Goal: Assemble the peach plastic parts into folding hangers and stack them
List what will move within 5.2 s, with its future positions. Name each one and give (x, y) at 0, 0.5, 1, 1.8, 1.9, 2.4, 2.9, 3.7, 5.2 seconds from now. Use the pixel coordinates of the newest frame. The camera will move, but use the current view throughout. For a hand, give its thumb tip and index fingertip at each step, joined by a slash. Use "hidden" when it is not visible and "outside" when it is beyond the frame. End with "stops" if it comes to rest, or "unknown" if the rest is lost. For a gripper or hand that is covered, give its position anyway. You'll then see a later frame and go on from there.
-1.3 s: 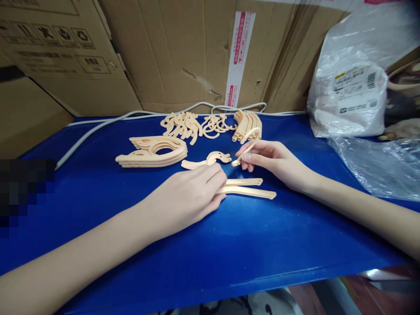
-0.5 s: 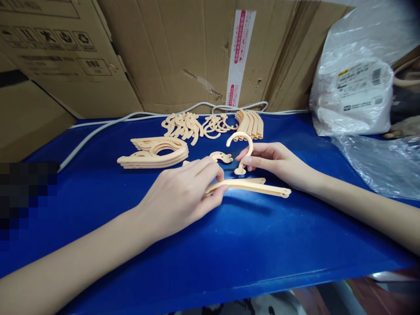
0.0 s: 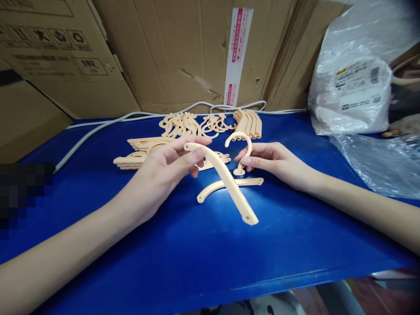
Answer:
long curved peach hanger arm: (227, 178) (191, 178) (197, 178) (206, 182) (206, 179) (211, 175) (213, 175) (220, 177) (223, 176)
left hand: (209, 149)/(214, 147) (200, 150)/(202, 165) (215, 188)/(205, 173) (212, 185)/(211, 176) (208, 180)/(212, 171) (212, 179)/(209, 182) (213, 180)/(214, 183) (218, 183)/(222, 181) (217, 180)/(223, 171)
right hand: (239, 161)/(235, 163) (238, 162)/(234, 160) (237, 163)/(233, 154) (236, 165)/(237, 163) (237, 165)/(237, 163) (239, 163)/(240, 153) (242, 157)/(244, 148) (243, 156)/(245, 146) (242, 162)/(241, 149)

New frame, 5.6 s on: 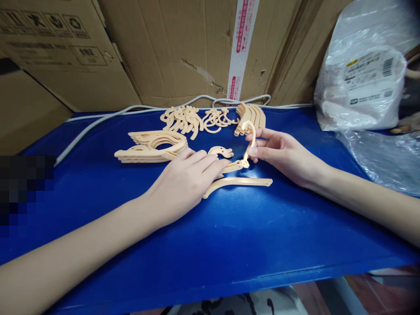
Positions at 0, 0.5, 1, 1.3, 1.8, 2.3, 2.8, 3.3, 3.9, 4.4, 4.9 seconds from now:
peach plastic hanger hook: (254, 136) (255, 137) (261, 137) (256, 138) (257, 139) (256, 140) (258, 137) (244, 135) (220, 135) (217, 141) (217, 142)
long curved peach hanger arm: (226, 170) (226, 171) (225, 169) (227, 171) (228, 173) (226, 175) (225, 170) (199, 177) (190, 196) (179, 199) (181, 201)
long curved peach hanger arm: (238, 181) (238, 181) (238, 181) (238, 181) (238, 181) (238, 181) (238, 181) (238, 181) (240, 172) (250, 176) (249, 177)
left hand: (220, 172)/(224, 166) (218, 172)/(226, 167) (216, 170)/(225, 165) (218, 172)/(225, 166) (217, 176)/(225, 170) (216, 177)/(223, 173) (217, 175)/(222, 166) (215, 173)/(220, 163) (220, 172)/(216, 167) (215, 165)/(213, 169) (218, 165)/(218, 169)
right hand: (245, 156)/(247, 144) (244, 156)/(248, 143) (244, 153)/(243, 133) (247, 152)/(236, 129) (249, 153)/(234, 124) (249, 154)/(234, 123) (248, 154)/(235, 122) (237, 171)/(231, 144) (243, 171)/(239, 175) (244, 178)/(237, 171) (241, 184)/(237, 180)

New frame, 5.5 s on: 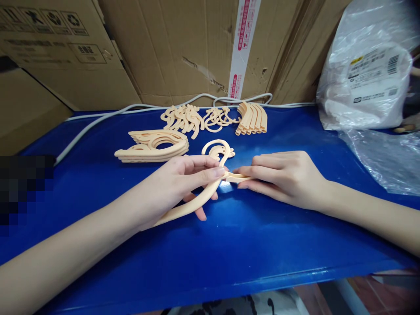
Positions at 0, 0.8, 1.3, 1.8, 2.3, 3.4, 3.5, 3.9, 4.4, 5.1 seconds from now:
peach plastic hanger hook: (227, 149) (226, 146) (225, 145) (231, 147) (226, 152) (238, 157) (242, 157) (243, 156) (238, 155) (242, 156)
long curved peach hanger arm: (188, 207) (185, 213) (184, 209) (188, 206) (192, 206) (202, 198) (205, 195) (187, 187) (184, 188) (187, 191)
long curved peach hanger arm: (248, 179) (243, 185) (241, 185) (245, 186) (247, 185) (257, 187) (257, 188) (257, 177) (252, 170) (251, 160)
left hand: (228, 171)/(230, 178) (232, 179)/(220, 182) (232, 178)/(217, 180) (228, 177)/(228, 182) (231, 178)/(229, 196) (231, 194)/(211, 207) (227, 196)/(208, 205) (225, 192)/(217, 199) (223, 188)/(207, 200) (226, 193)/(214, 202)
right hand: (242, 185)/(238, 176) (241, 194)/(233, 181) (240, 191)/(235, 184) (238, 193)/(251, 194) (238, 191)/(253, 191) (241, 195)/(252, 193) (242, 196)/(253, 194) (241, 193)/(256, 181) (252, 169)/(254, 164) (249, 180)/(236, 167)

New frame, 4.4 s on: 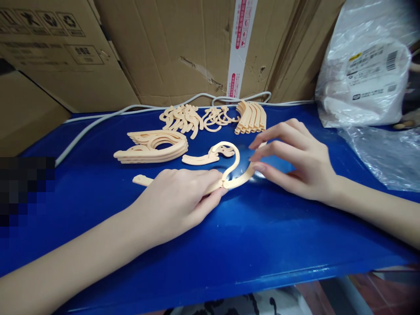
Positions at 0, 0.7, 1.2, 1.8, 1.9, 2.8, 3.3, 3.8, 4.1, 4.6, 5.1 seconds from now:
peach plastic hanger hook: (237, 154) (241, 156) (239, 157) (244, 142) (243, 140) (244, 146) (244, 150) (246, 152) (246, 150) (250, 148) (254, 146)
long curved peach hanger arm: (184, 188) (187, 192) (193, 193) (220, 188) (223, 187) (244, 176) (246, 173) (246, 173) (238, 170) (241, 176) (248, 174)
long curved peach hanger arm: (251, 169) (250, 159) (245, 157) (249, 139) (247, 138) (249, 139) (250, 144) (250, 145) (251, 144) (259, 139) (262, 138)
short peach hanger clip extension: (212, 154) (212, 154) (212, 154) (212, 154) (212, 154) (212, 154) (212, 154) (216, 156) (216, 156) (212, 144) (210, 163)
left hand: (222, 187)/(207, 199) (225, 192)/(214, 201) (229, 198)/(226, 198) (222, 192)/(223, 188) (223, 189)/(223, 184) (218, 178)/(221, 165) (228, 189)/(225, 152) (216, 173)/(217, 163) (211, 163)/(219, 154) (195, 146)/(208, 144) (225, 168)/(209, 156)
right hand: (251, 168)/(254, 163) (249, 179)/(235, 167) (246, 180)/(236, 170) (250, 157)/(256, 163) (255, 157)/(254, 160) (262, 152)/(252, 153) (263, 152)/(256, 148) (246, 166)/(242, 156) (242, 172)/(243, 171) (245, 180)/(249, 176) (250, 177)/(249, 176)

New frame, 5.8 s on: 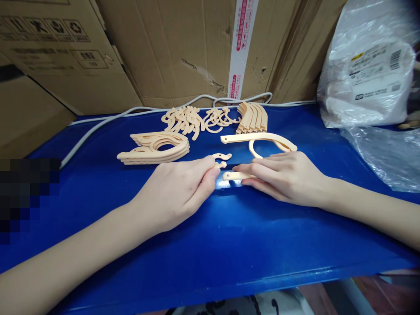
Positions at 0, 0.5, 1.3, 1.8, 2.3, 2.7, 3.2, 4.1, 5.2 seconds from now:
peach plastic hanger hook: (251, 146) (254, 144) (253, 144) (251, 146) (246, 149) (244, 152) (244, 151) stops
long curved peach hanger arm: (259, 136) (261, 134) (260, 134) (258, 135) (254, 140) (251, 144) (252, 142) stops
short peach hanger clip extension: (216, 166) (219, 175) (217, 178) (217, 179) (219, 178) hidden hidden (210, 184) (212, 185)
left hand: (217, 170)/(203, 188) (219, 178)/(213, 193) (229, 188)/(207, 195) (225, 186)/(212, 183) (228, 181)/(211, 182) (222, 182)/(208, 187) (222, 181)/(209, 185) (217, 182)/(205, 192) (217, 183)/(205, 192)
right hand: (246, 182)/(236, 173) (248, 182)/(237, 173) (247, 184)/(247, 178) (244, 184)/(247, 178) (243, 182)/(241, 181) (242, 185)/(242, 185) (243, 183)/(241, 182) (240, 185)/(239, 182) (241, 182)/(242, 180)

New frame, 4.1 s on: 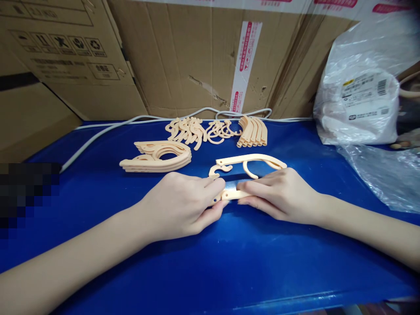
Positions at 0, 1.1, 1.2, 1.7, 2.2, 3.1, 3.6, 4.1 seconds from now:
peach plastic hanger hook: (245, 164) (248, 164) (248, 163) (247, 165) (250, 164) (242, 165) (241, 165) (240, 155)
long curved peach hanger arm: (243, 194) (246, 192) (246, 192) (246, 198) (245, 194) (246, 183) (252, 196) (246, 206)
short peach hanger clip extension: (215, 199) (215, 200) (215, 200) (216, 205) (217, 200) (210, 193) (218, 207) (217, 208)
left hand: (221, 196)/(209, 206) (221, 197)/(208, 206) (221, 198)/(208, 205) (226, 203)/(209, 212) (224, 195)/(215, 199) (216, 189)/(213, 190) (217, 208)/(212, 211) (210, 196)/(220, 202)
right hand: (243, 200)/(242, 197) (244, 198)/(244, 195) (244, 198)/(245, 195) (246, 203)/(249, 200) (245, 198)/(246, 195) (261, 165)/(257, 168) (258, 165)/(250, 170) (260, 166)/(248, 168)

